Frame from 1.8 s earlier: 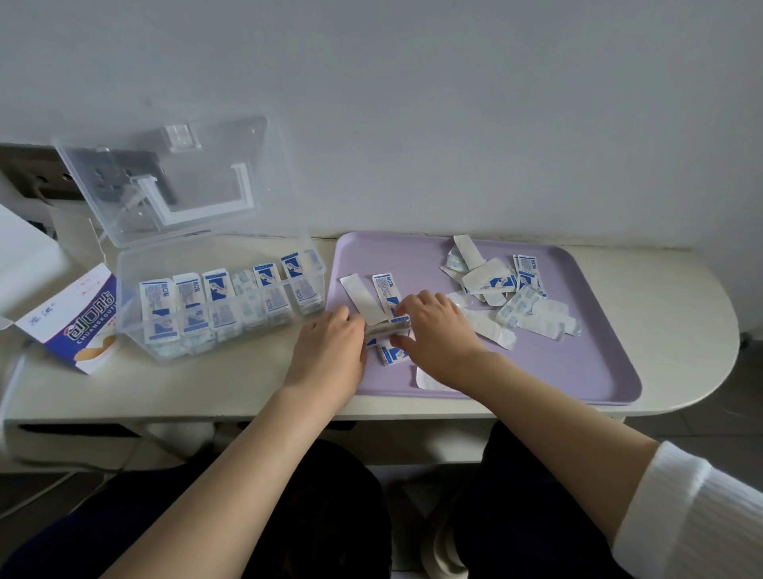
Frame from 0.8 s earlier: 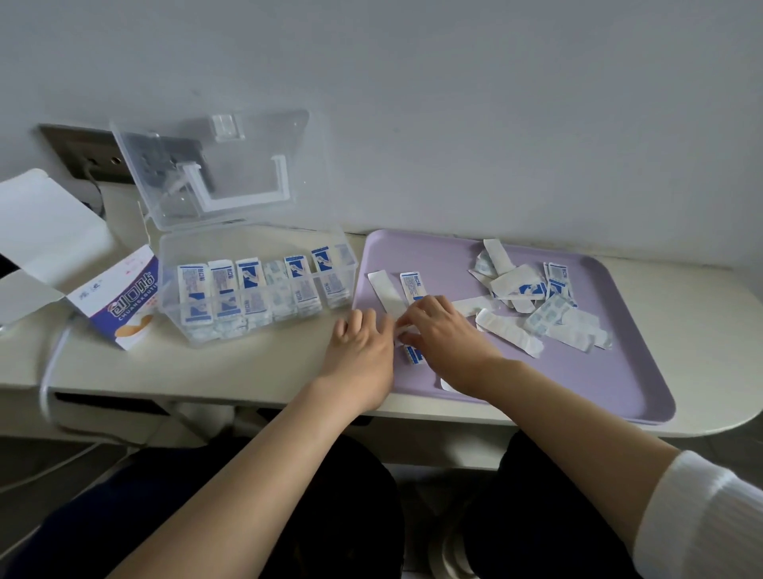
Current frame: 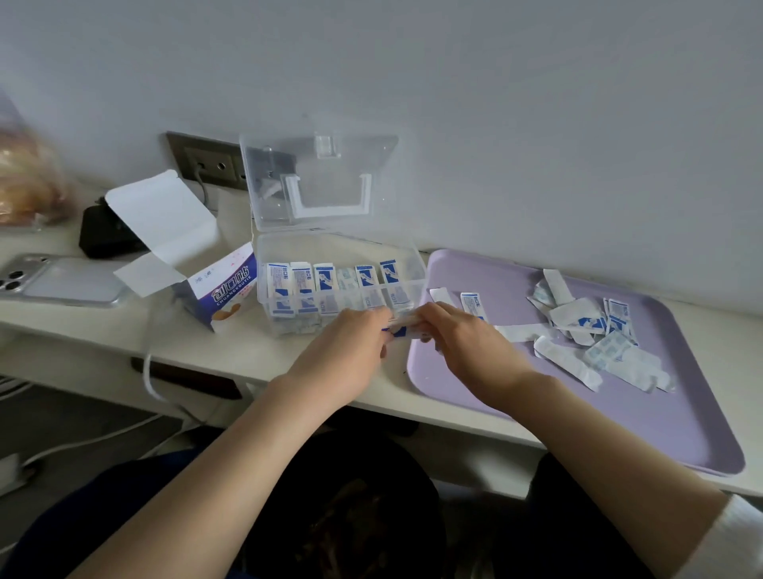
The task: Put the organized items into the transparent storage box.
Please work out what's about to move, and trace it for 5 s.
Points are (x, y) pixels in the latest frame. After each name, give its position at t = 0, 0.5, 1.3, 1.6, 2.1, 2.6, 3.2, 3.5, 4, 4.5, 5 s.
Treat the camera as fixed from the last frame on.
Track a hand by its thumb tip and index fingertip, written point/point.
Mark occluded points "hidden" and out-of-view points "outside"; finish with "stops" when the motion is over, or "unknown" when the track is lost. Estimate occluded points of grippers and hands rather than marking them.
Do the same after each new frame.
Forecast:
stack of wrapped bandages: (403, 325) (371, 338) (357, 250) (332, 259) (328, 281) (326, 288) stops
stack of wrapped bandages: hidden hidden hidden hidden hidden hidden hidden hidden (499, 349) (503, 345) (494, 321)
left hand: (386, 327)/(389, 334) (347, 310)/(350, 301) (305, 290)/(287, 266) (282, 286)/(287, 288) (284, 281)/(293, 281) (290, 283)/(291, 285) (423, 336)/(422, 326) (447, 385)/(439, 364) (476, 350)/(491, 349) (470, 341)/(491, 322) (448, 312)/(481, 291)
right hand: (440, 327)/(412, 321) (374, 334)/(372, 346) (361, 252)/(361, 265) (341, 258)/(343, 272) (324, 285)/(347, 280) (331, 261)/(347, 261) (474, 289)/(473, 267) (495, 328)/(501, 311) (487, 347)/(496, 311) (505, 356)/(496, 321) (521, 318)/(515, 326)

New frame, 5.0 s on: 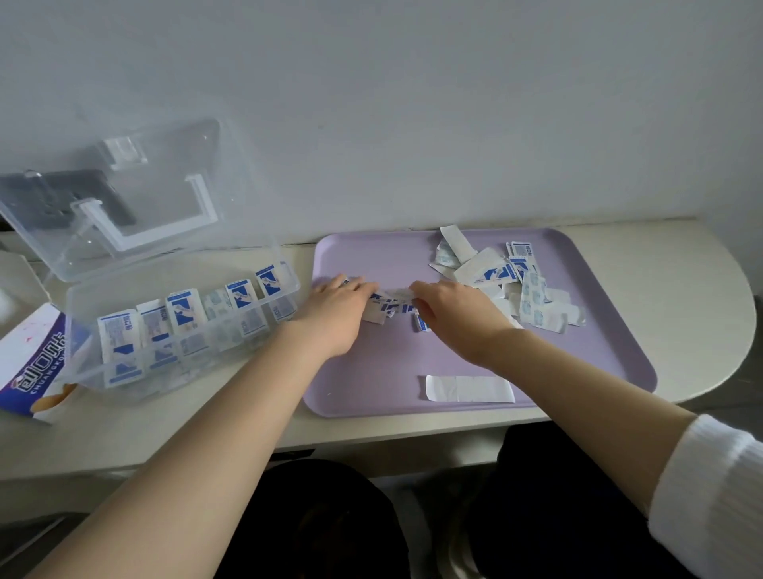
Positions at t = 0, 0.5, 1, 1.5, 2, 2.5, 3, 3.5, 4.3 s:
stack of wrapped bandages: (396, 303) (395, 304) (361, 329) (367, 347) (373, 348) (379, 350) (384, 347) (392, 341) (374, 351)
left hand: (346, 308)/(378, 273) (379, 327)/(362, 307) (355, 326)/(353, 283) (366, 355)/(349, 321) (368, 341)/(362, 326) (370, 359)/(365, 343) (362, 335)/(381, 326) (358, 350)/(371, 334) (351, 361)/(369, 333)
right hand: (419, 294)/(417, 304) (411, 293)/(415, 297) (355, 331)/(351, 292) (370, 351)/(367, 316) (381, 338)/(378, 326) (400, 340)/(386, 316) (395, 334)/(387, 309) (403, 333)/(392, 317) (401, 348)/(370, 323)

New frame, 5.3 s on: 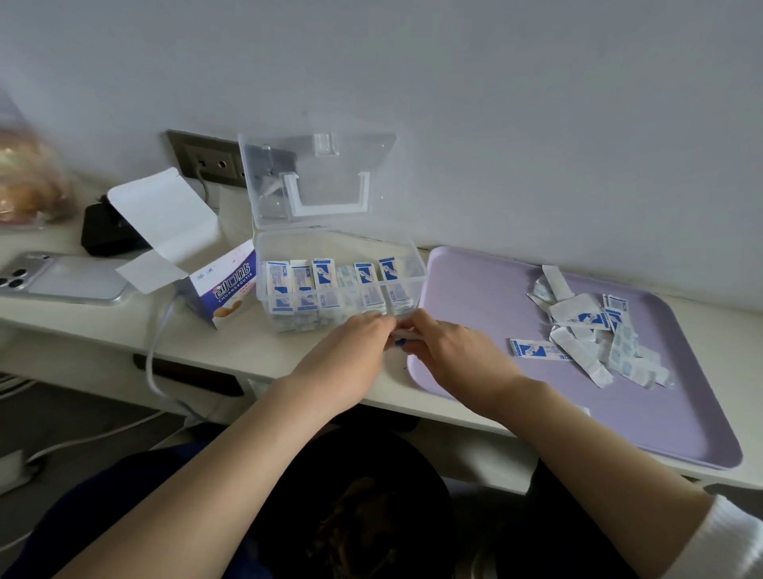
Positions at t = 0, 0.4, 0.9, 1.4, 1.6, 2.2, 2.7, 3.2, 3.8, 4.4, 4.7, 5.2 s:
stack of wrapped bandages: (404, 335) (371, 306) (362, 243) (352, 265) (353, 269) (347, 274) (348, 286) stops
stack of wrapped bandages: hidden hidden hidden hidden hidden hidden hidden hidden hidden hidden (509, 309) (485, 307)
loose pile of wrapped bandages: (584, 321) (584, 321) (584, 321) (584, 321) (584, 321) (584, 321) (584, 321) (584, 321) (584, 319) (519, 314) (505, 319) (500, 322)
left hand: (383, 332)/(397, 337) (354, 288)/(354, 289) (314, 273)/(308, 241) (295, 282)/(309, 274) (299, 286)/(309, 275) (299, 288)/(312, 270) (302, 286)/(311, 268) (389, 335)/(401, 314) (493, 360)/(489, 341) (494, 346)/(484, 328) (497, 355)/(502, 344) (471, 343)/(483, 319)
right hand: (399, 338)/(402, 325) (371, 309)/(381, 313) (366, 248)/(369, 258) (344, 258)/(360, 272) (346, 266)/(362, 274) (347, 274)/(363, 282) (354, 251)/(338, 236) (442, 271)/(443, 264) (571, 327)/(595, 316) (518, 316)/(533, 293) (497, 315)/(518, 291) (473, 312)/(484, 304)

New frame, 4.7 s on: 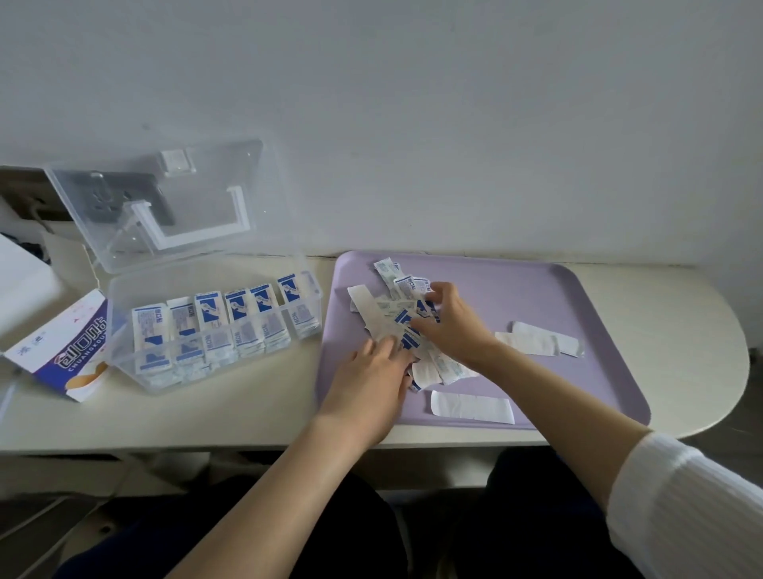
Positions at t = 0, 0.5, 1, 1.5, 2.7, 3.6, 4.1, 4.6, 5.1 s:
stack of wrapped bandages: (422, 308) (398, 310) (392, 307) (371, 313) (364, 329) (385, 308) (385, 334) (379, 333) (392, 335)
left hand: (411, 363)/(418, 348) (385, 354)/(395, 326) (381, 353)/(392, 328) (373, 354)/(358, 322) (387, 343)/(373, 330) (377, 343)/(366, 350) (380, 335)/(385, 327) (368, 328)/(364, 315) (361, 349)/(363, 326)
right hand: (410, 317)/(430, 287) (386, 319)/(399, 307) (391, 309)/(407, 300) (383, 340)/(405, 342) (384, 340)/(351, 326) (401, 308)/(401, 309) (384, 310)/(397, 338) (382, 336)/(372, 334) (413, 348)/(412, 307)

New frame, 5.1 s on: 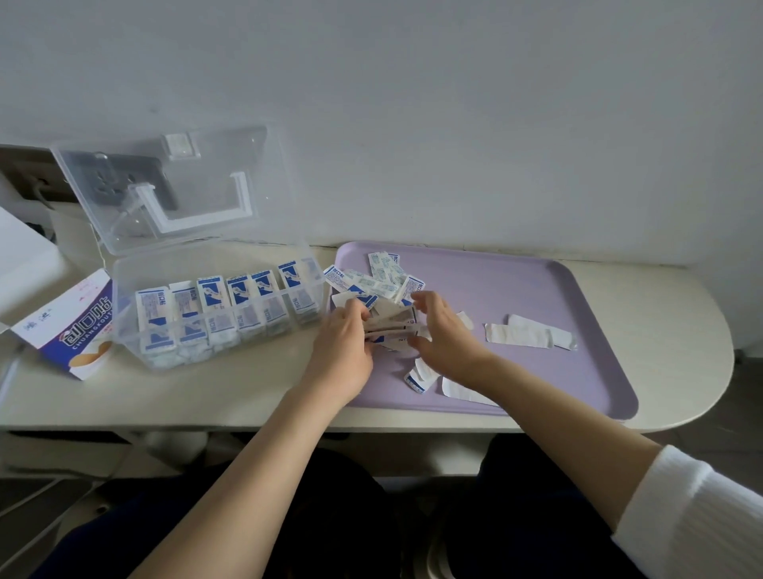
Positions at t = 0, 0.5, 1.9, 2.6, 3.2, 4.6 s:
stack of wrapped bandages: (391, 324) (384, 322) (272, 349) (165, 310) (194, 299) (187, 311)
left hand: (360, 337)/(363, 314) (355, 333)/(369, 309) (255, 341)/(269, 343) (135, 302)/(131, 284) (143, 317)/(138, 314) (301, 376)/(305, 359)
right hand: (411, 337)/(411, 298) (411, 327)/(380, 302) (287, 345)/(287, 343) (192, 295)/(209, 308) (204, 291)/(214, 297) (370, 290)/(395, 265)

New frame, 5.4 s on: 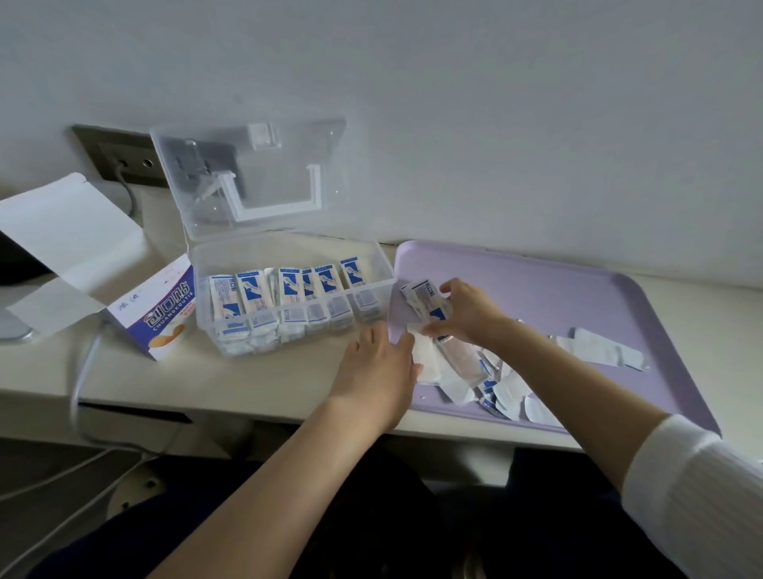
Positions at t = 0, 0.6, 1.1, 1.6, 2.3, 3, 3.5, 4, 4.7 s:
stack of wrapped bandages: (427, 302) (466, 257) (435, 346) (449, 354) (447, 350) (440, 350) (412, 337) (351, 331) (266, 316)
left hand: (417, 352)/(405, 336) (414, 347)/(400, 322) (417, 337)/(418, 328) (425, 357)/(438, 329) (429, 352)/(439, 338) (424, 358)/(440, 329) (390, 339)/(400, 326) (347, 319)/(338, 320) (251, 265)/(232, 286)
right hand: (421, 329)/(440, 288) (457, 265)/(465, 274) (426, 348)/(422, 324) (459, 363)/(440, 318) (447, 354)/(431, 329) (443, 354)/(428, 326) (438, 338)/(410, 323) (358, 330)/(352, 327) (275, 325)/(265, 320)

